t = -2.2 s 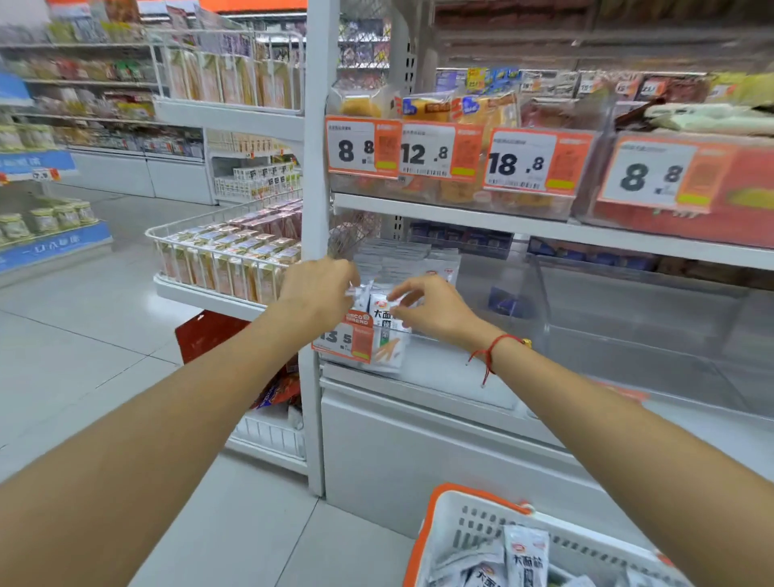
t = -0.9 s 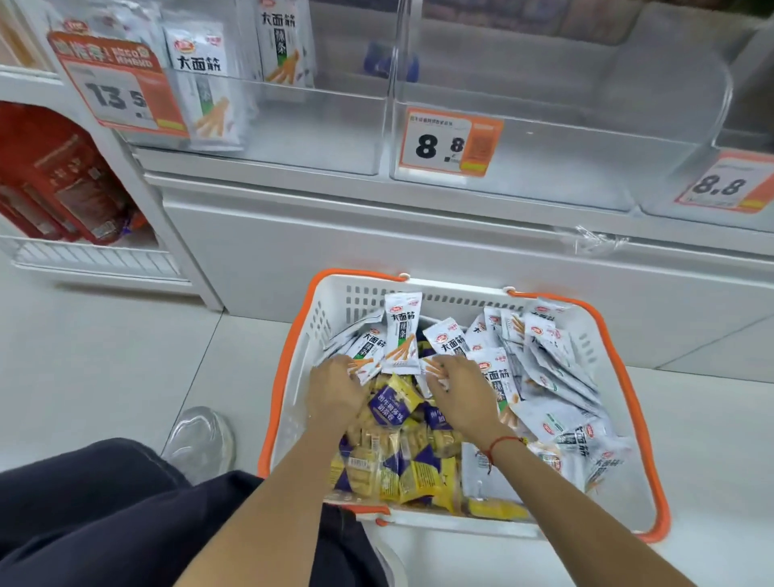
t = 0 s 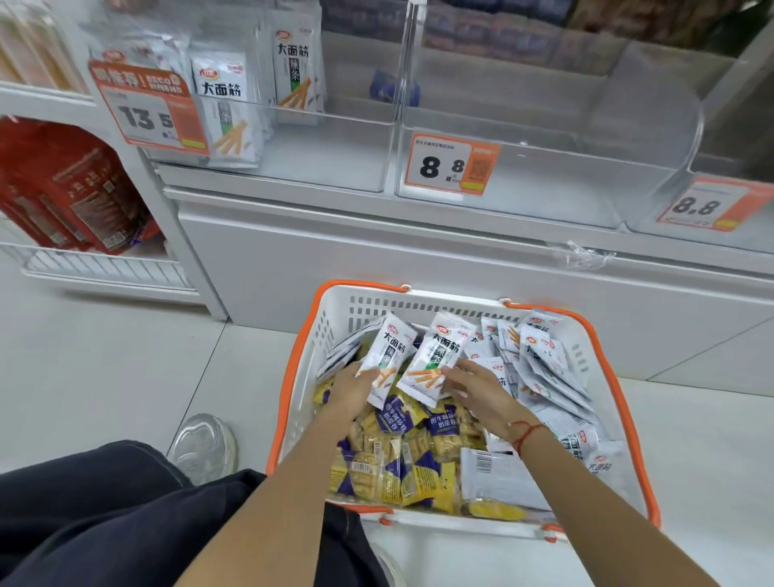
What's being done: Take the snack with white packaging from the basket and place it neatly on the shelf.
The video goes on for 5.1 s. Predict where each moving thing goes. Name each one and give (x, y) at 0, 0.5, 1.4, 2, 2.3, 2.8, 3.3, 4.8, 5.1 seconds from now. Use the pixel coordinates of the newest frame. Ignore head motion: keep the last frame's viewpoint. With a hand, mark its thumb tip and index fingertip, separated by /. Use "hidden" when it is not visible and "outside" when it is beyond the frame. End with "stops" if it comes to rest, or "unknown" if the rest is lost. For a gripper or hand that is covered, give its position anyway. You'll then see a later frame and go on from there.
bunch of white snack packets: (434, 357) (417, 383) (405, 368) (402, 371) (407, 347) (389, 244) (239, 11) (248, 126) (249, 124)
left hand: (377, 367)/(372, 365) (412, 359)/(398, 366) (403, 354)/(399, 355) (386, 363)/(387, 362) (401, 319)/(404, 329) (375, 221)/(392, 243) outside (212, 54)/(212, 47) (200, 45)/(203, 18)
right hand: (438, 370)/(446, 362) (426, 382)/(424, 374) (498, 415)/(500, 404) (432, 363)/(420, 366) (406, 354)/(411, 374) (398, 255)/(375, 242) (234, 14)/outside (223, 94)/(250, 106) (219, 90)/(236, 74)

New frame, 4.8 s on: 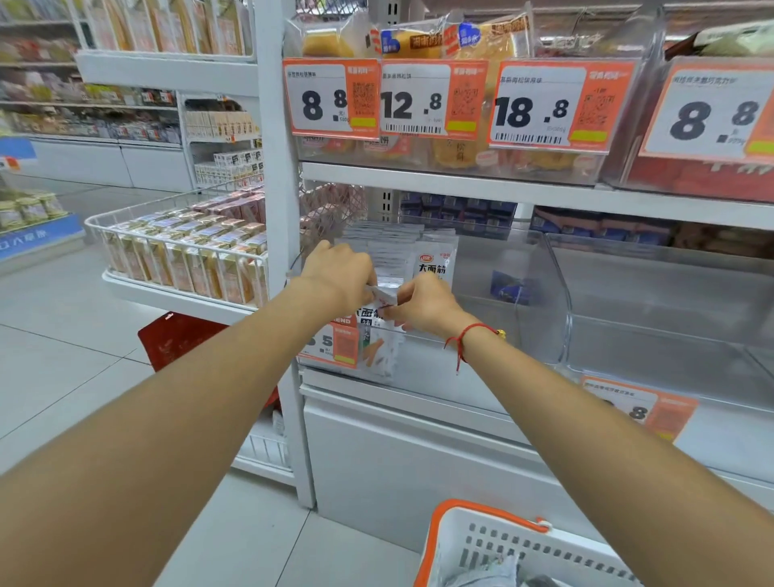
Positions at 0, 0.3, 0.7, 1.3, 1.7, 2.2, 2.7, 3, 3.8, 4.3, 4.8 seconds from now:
left hand: (377, 287)/(375, 279) (370, 283)/(373, 260) (402, 303)/(412, 292) outside outside outside outside outside outside outside outside
right hand: (377, 315)/(398, 323) (377, 316)/(389, 296) (434, 329)/(429, 321) outside outside outside outside outside outside outside outside

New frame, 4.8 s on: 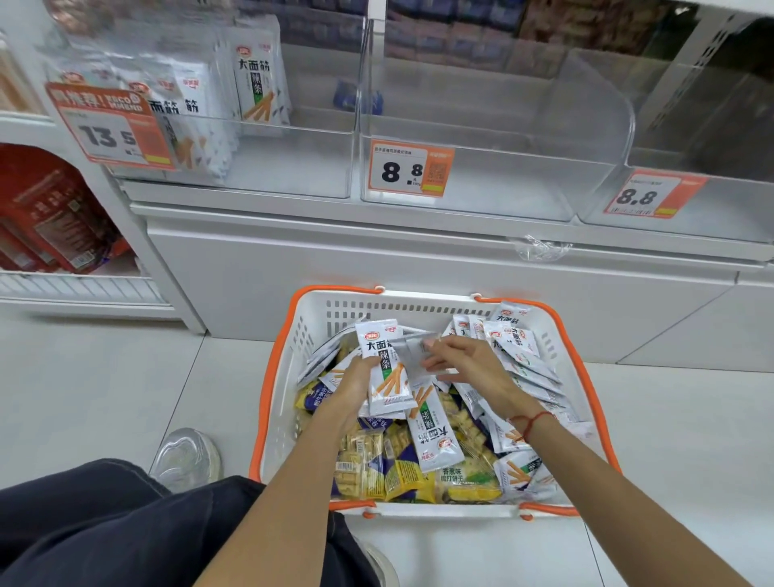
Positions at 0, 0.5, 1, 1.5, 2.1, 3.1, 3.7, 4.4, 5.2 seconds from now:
bunch of white snack packets: (386, 367) (394, 366) (381, 357) (357, 359) (367, 364) (290, 205) (263, 50) (260, 99) (255, 107)
left hand: (376, 359)/(387, 363) (369, 354)/(392, 364) (380, 348)/(384, 350) (352, 350)/(361, 352) (356, 357)/(373, 361) (276, 201)/(311, 204) (249, 44)/outside (233, 71)/(220, 24) (232, 62)/(240, 53)
right hand: (429, 339)/(422, 350) (406, 374)/(418, 352) (406, 346)/(403, 347) (431, 398)/(438, 394) (417, 332)/(417, 329) (295, 200)/(286, 201) (248, 51)/(271, 11) (264, 104)/(276, 60) (260, 107)/(269, 107)

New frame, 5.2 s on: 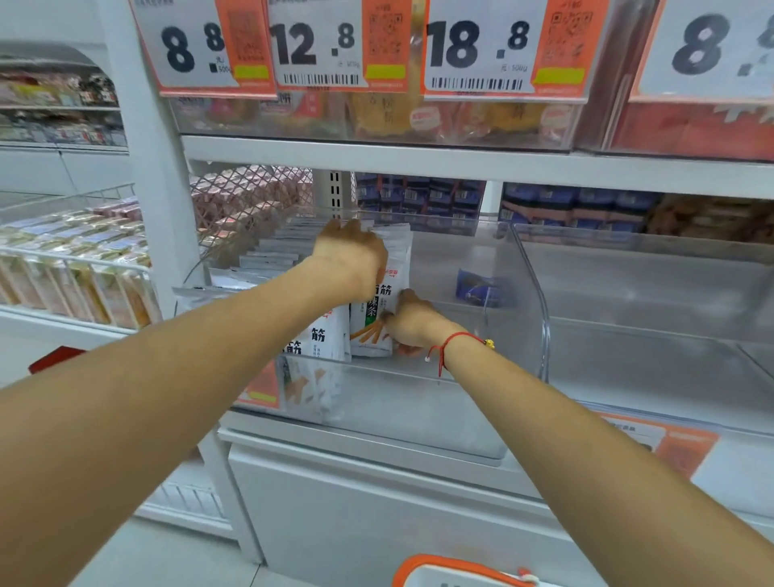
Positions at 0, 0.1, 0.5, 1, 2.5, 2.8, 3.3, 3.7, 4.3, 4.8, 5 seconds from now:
left hand: (364, 275)/(373, 264) (368, 287)/(376, 273) (365, 300)/(376, 288) (455, 494)/(462, 462) outside outside outside outside outside outside outside
right hand: (383, 312)/(391, 309) (383, 315)/(391, 313) (387, 342)/(391, 340) (547, 586)/(524, 568) outside outside outside outside outside outside outside

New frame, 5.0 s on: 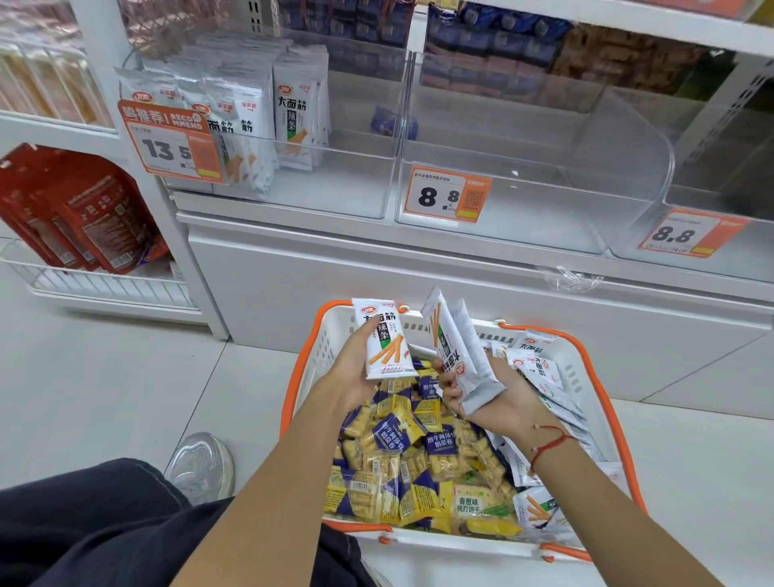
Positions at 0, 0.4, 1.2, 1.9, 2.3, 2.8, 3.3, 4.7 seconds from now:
bunch of white snack packets: (461, 350) (419, 358) (460, 382) (442, 388) (421, 389) (400, 348) (413, 353) (401, 313)
left hand: (386, 321)/(398, 329) (434, 328)/(409, 341) (410, 344)/(389, 349) (427, 382)/(437, 386) (426, 381)/(430, 390) (401, 343)/(412, 348) (399, 341)/(416, 347) (391, 299)/(417, 298)
right hand: (464, 345)/(428, 350) (420, 359)/(405, 368) (457, 387)/(455, 375) (450, 385)/(449, 358) (441, 305)/(440, 296) (465, 303)/(422, 347) (418, 334)/(425, 332) (420, 297)/(414, 289)

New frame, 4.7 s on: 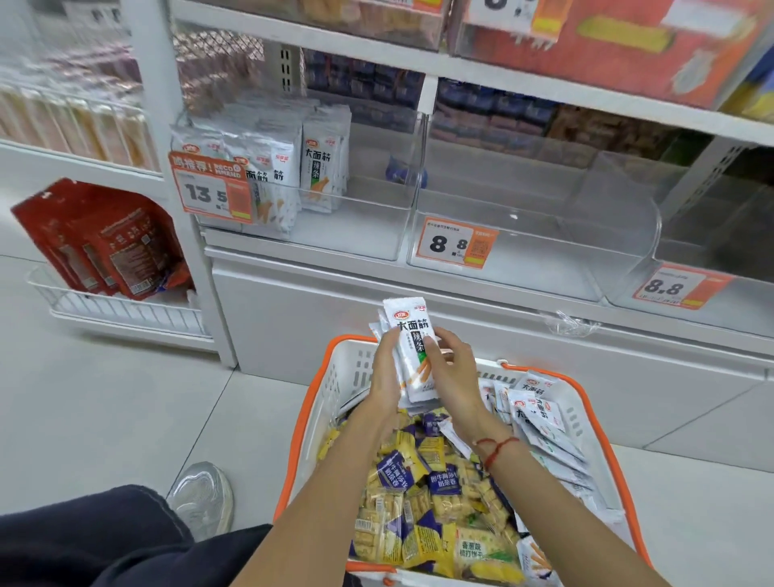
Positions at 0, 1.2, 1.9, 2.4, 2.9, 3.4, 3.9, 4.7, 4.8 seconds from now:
bunch of white snack packets: (411, 349) (330, 143) (318, 181) (319, 173) (318, 181) (319, 177) stops
pile of white snack packets: (544, 438) (544, 438) (544, 438) (544, 438) (544, 438) (544, 438) (544, 438) (530, 426) (532, 426)
left hand: (401, 334)/(426, 334) (321, 140)/(303, 105) (299, 166)/(315, 113) (296, 140)/(317, 116) (304, 155)/(305, 157) (304, 169)/(320, 164) (373, 329)/(383, 320) (470, 431)/(457, 413) (471, 430)/(455, 416)
right hand: (428, 334)/(423, 326) (331, 154)/(342, 139) (292, 204)/(313, 191) (327, 195)/(336, 181) (314, 197)/(326, 185) (344, 183)/(333, 178) (417, 340)/(410, 344) (505, 432)/(543, 411) (499, 437)/(533, 414)

